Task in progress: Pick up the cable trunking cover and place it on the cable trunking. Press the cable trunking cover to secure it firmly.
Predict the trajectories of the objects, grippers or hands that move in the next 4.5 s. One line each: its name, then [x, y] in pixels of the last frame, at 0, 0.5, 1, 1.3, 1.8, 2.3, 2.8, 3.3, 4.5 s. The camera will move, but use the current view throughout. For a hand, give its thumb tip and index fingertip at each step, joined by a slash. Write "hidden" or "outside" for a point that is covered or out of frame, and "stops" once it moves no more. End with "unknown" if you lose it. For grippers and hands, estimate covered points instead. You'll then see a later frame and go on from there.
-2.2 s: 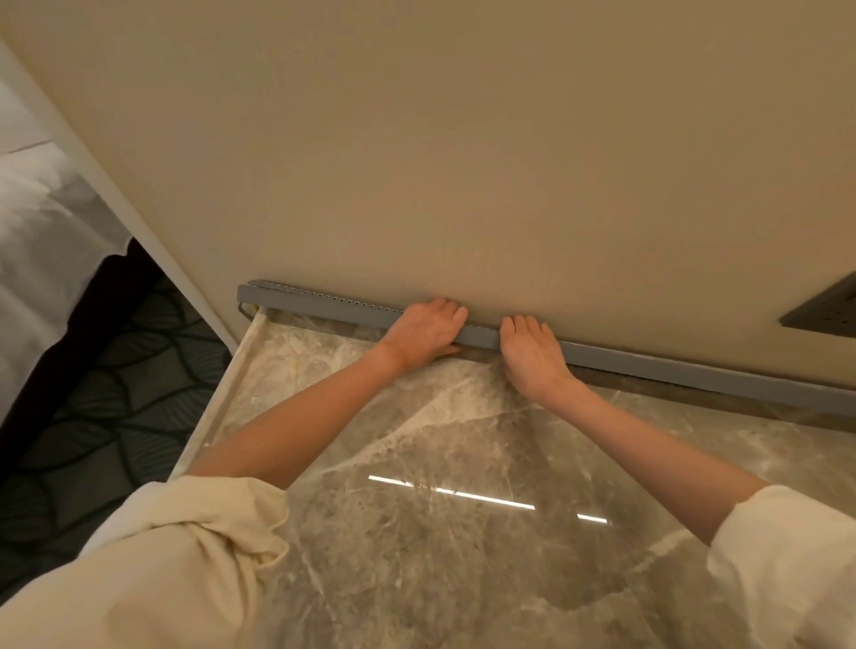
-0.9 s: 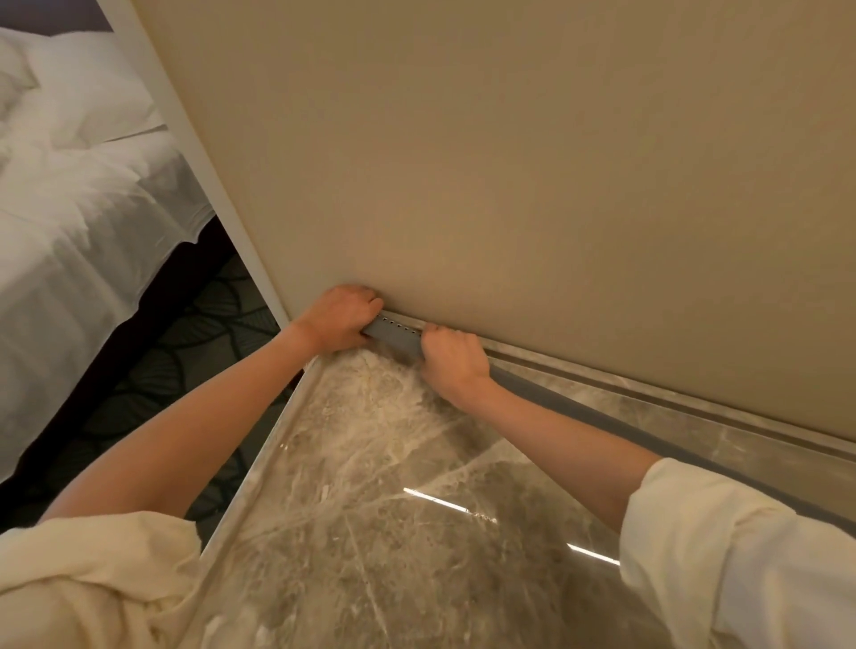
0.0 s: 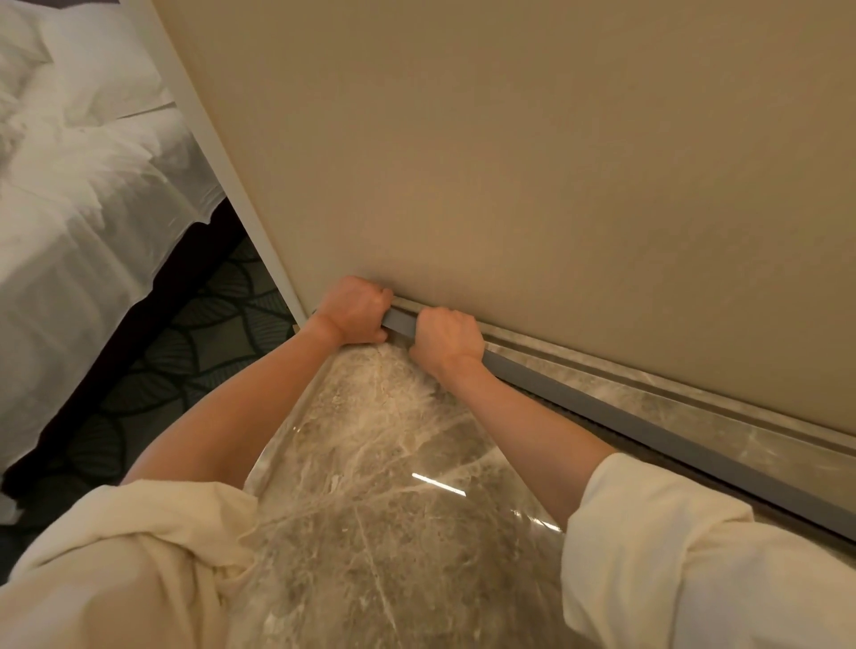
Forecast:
grey slotted cable trunking with cover: [555, 392] [593, 407] [623, 426] [573, 403] [510, 367] [503, 373] [497, 373] [509, 393] [373, 330]
left hand: [382, 328]/[372, 311] [361, 315]/[372, 310] [379, 323]/[376, 313] [381, 323]/[378, 314] [352, 305]/[357, 296] [347, 308]/[347, 309] [344, 310]/[348, 308] [342, 319]/[344, 311] [336, 321]/[336, 315]
right hand: [424, 338]/[427, 335] [471, 368]/[494, 348] [505, 386]/[534, 384] [424, 349]/[440, 335] [380, 326]/[404, 315] [381, 334]/[402, 330] [369, 338]/[397, 332] [391, 361]/[397, 338] [367, 350]/[378, 321]

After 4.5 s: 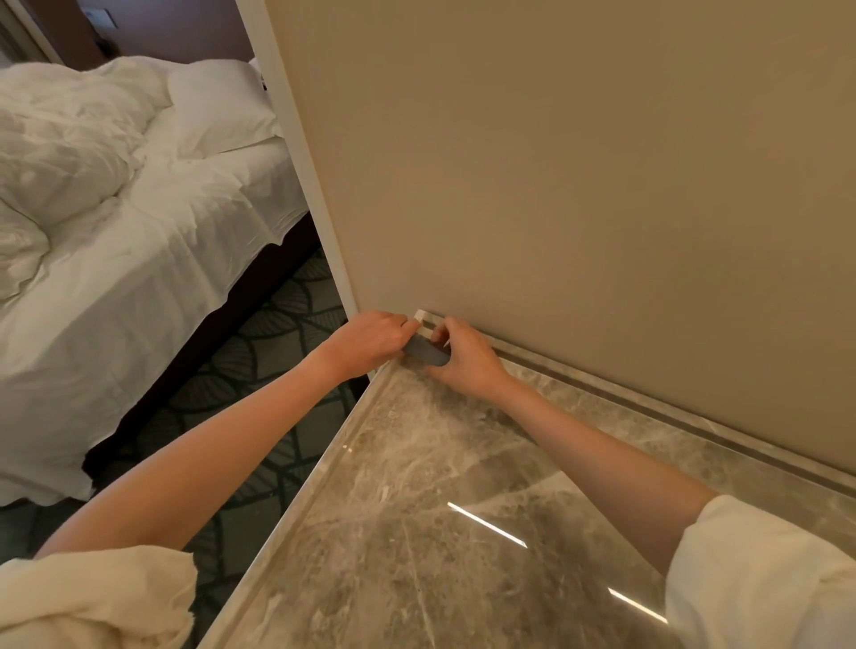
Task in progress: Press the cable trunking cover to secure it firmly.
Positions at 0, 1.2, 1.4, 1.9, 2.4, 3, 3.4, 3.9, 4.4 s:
grey slotted cable trunking with cover: [431, 352] [505, 394] [509, 401] [413, 337] [415, 333] [498, 401] [468, 393] [511, 397] [517, 407]
left hand: [397, 341]/[398, 336] [402, 338]/[411, 332] [400, 336]/[410, 328] [387, 301]/[407, 311] [387, 294]/[411, 313] [402, 293]/[417, 310] [401, 292]/[417, 301] [403, 290]/[420, 303] [430, 330]/[420, 326]
right hand: [424, 370]/[436, 344] [435, 342]/[438, 334] [435, 341]/[442, 347] [422, 354]/[429, 331] [429, 350]/[435, 350] [431, 351]/[445, 346] [440, 307]/[432, 344] [444, 314]/[437, 334] [454, 332]/[449, 349]

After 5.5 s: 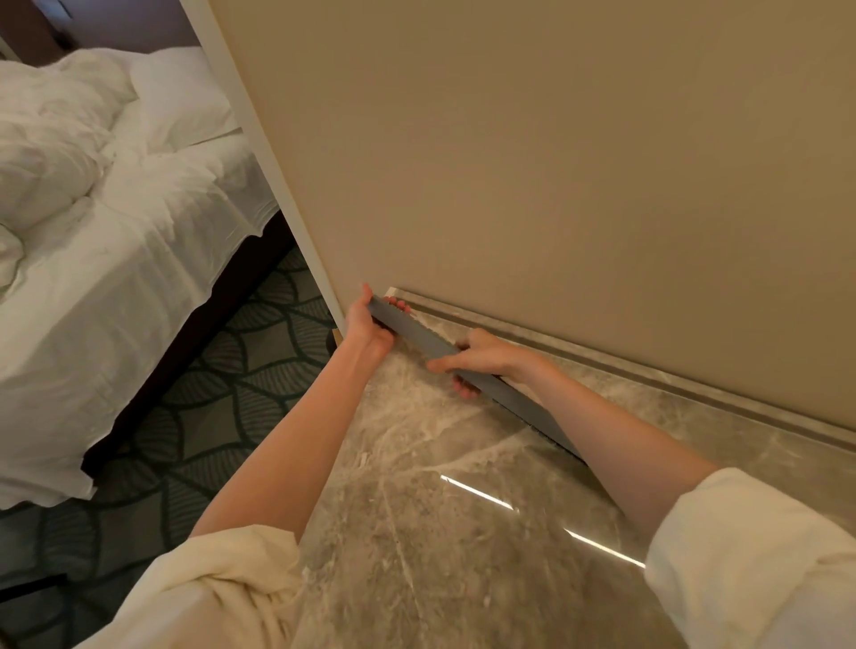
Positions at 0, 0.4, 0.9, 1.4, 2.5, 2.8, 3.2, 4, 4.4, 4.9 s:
grey slotted cable trunking with cover: [515, 400] [547, 420] [619, 403] [636, 397] [501, 387] [499, 380] [498, 383] [526, 401] [530, 404] [532, 393]
left hand: [375, 283]/[388, 296] [358, 272]/[382, 286] [374, 319]/[371, 292] [430, 350]/[430, 322] [391, 338]/[403, 314] [392, 341]/[402, 316] [386, 354]/[402, 329] [380, 360]/[399, 334] [381, 354]/[396, 332] [391, 337]/[397, 322]
right hand: [426, 367]/[446, 372] [482, 411]/[487, 402] [491, 366]/[495, 359] [511, 375]/[518, 363] [422, 329]/[427, 356] [421, 334]/[422, 353] [420, 336]/[424, 353] [445, 352]/[441, 369] [444, 349]/[443, 368] [412, 347]/[446, 347]

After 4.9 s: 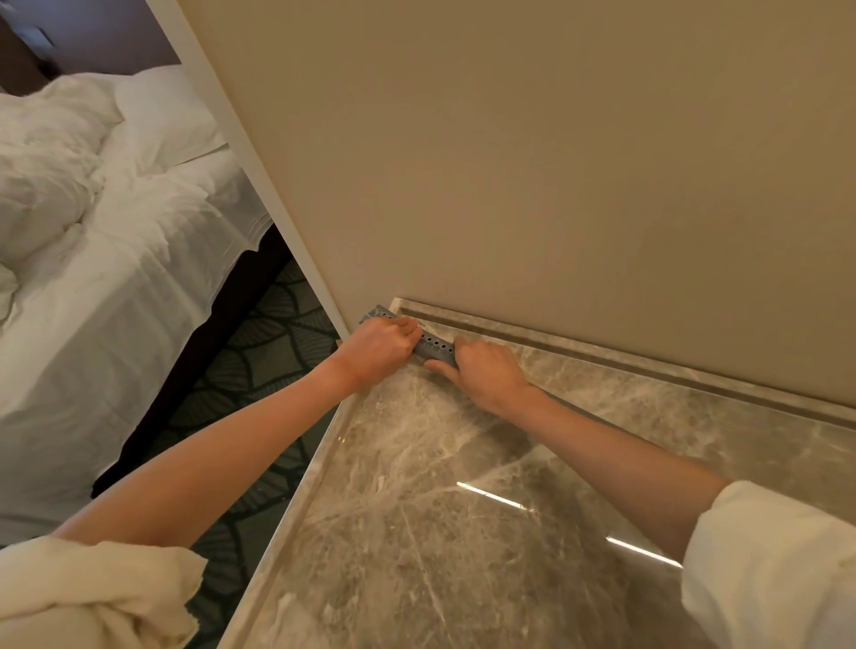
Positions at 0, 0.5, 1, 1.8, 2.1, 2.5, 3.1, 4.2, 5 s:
grey slotted cable trunking with cover: [555, 400] [567, 402] [569, 397] [582, 396] [438, 347] [582, 414] [584, 410] [558, 400] [550, 416]
left hand: [402, 350]/[407, 334] [416, 340]/[412, 336] [416, 283]/[401, 319] [420, 279]/[404, 315] [416, 277]/[409, 319] [411, 288]/[405, 322] [413, 286]/[410, 318] [391, 332]/[405, 322] [413, 302]/[391, 332]
right hand: [425, 359]/[460, 356] [425, 352]/[461, 355] [428, 345]/[465, 358] [430, 337]/[470, 360] [438, 331]/[475, 361] [451, 305]/[443, 342] [455, 303]/[445, 327] [436, 299]/[434, 328] [424, 320]/[416, 336]

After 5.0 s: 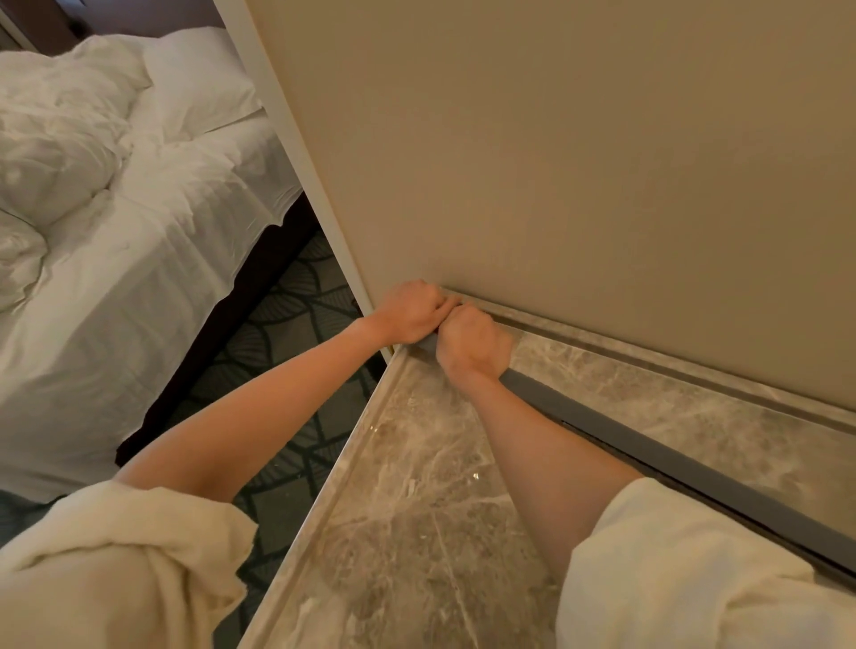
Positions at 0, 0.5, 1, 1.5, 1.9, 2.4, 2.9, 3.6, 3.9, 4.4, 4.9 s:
grey slotted cable trunking with cover: [602, 428] [583, 417] [496, 377] [716, 488] [771, 492] [849, 428] [854, 433] [851, 460] outside outside outside
left hand: [454, 293]/[430, 325] [450, 293]/[427, 323] [454, 293]/[432, 325] [605, 463]/[603, 427] [609, 416]/[611, 408] [628, 369]/[637, 352] [633, 381]/[619, 353] [820, 460]/[817, 424] outside outside outside
right hand: [465, 313]/[454, 329] [465, 314]/[455, 334] [508, 401]/[515, 372] [750, 545]/[757, 503] [821, 552]/[834, 528] outside outside outside outside outside outside

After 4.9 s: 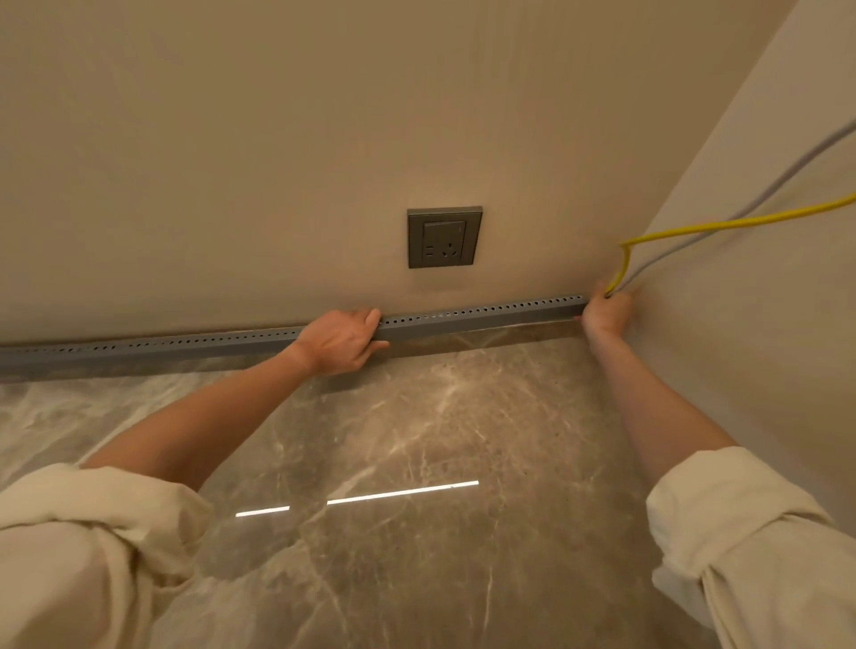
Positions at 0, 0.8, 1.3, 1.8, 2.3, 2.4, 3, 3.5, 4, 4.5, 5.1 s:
grey slotted cable trunking with cover: [294, 340] [308, 332] [297, 329] [289, 330] [281, 345] [283, 346] [271, 366] [276, 374] [276, 368] [279, 331] [283, 332]
left hand: [386, 339]/[369, 326] [398, 333]/[389, 306] [332, 338]/[325, 321] [340, 339]/[324, 317] [351, 357]/[330, 327] [357, 355]/[334, 327] [371, 369]/[352, 334] [364, 376]/[355, 362] [341, 373]/[331, 362] [331, 331]/[339, 319] [348, 331]/[333, 324]
right hand: [599, 282]/[593, 302] [531, 287]/[531, 301] [542, 286]/[537, 295] [516, 291]/[516, 308] [500, 312]/[503, 326] [502, 314]/[502, 332] [527, 347]/[512, 380] [577, 363]/[601, 373] [602, 329]/[603, 333] [609, 286]/[606, 295] unknown

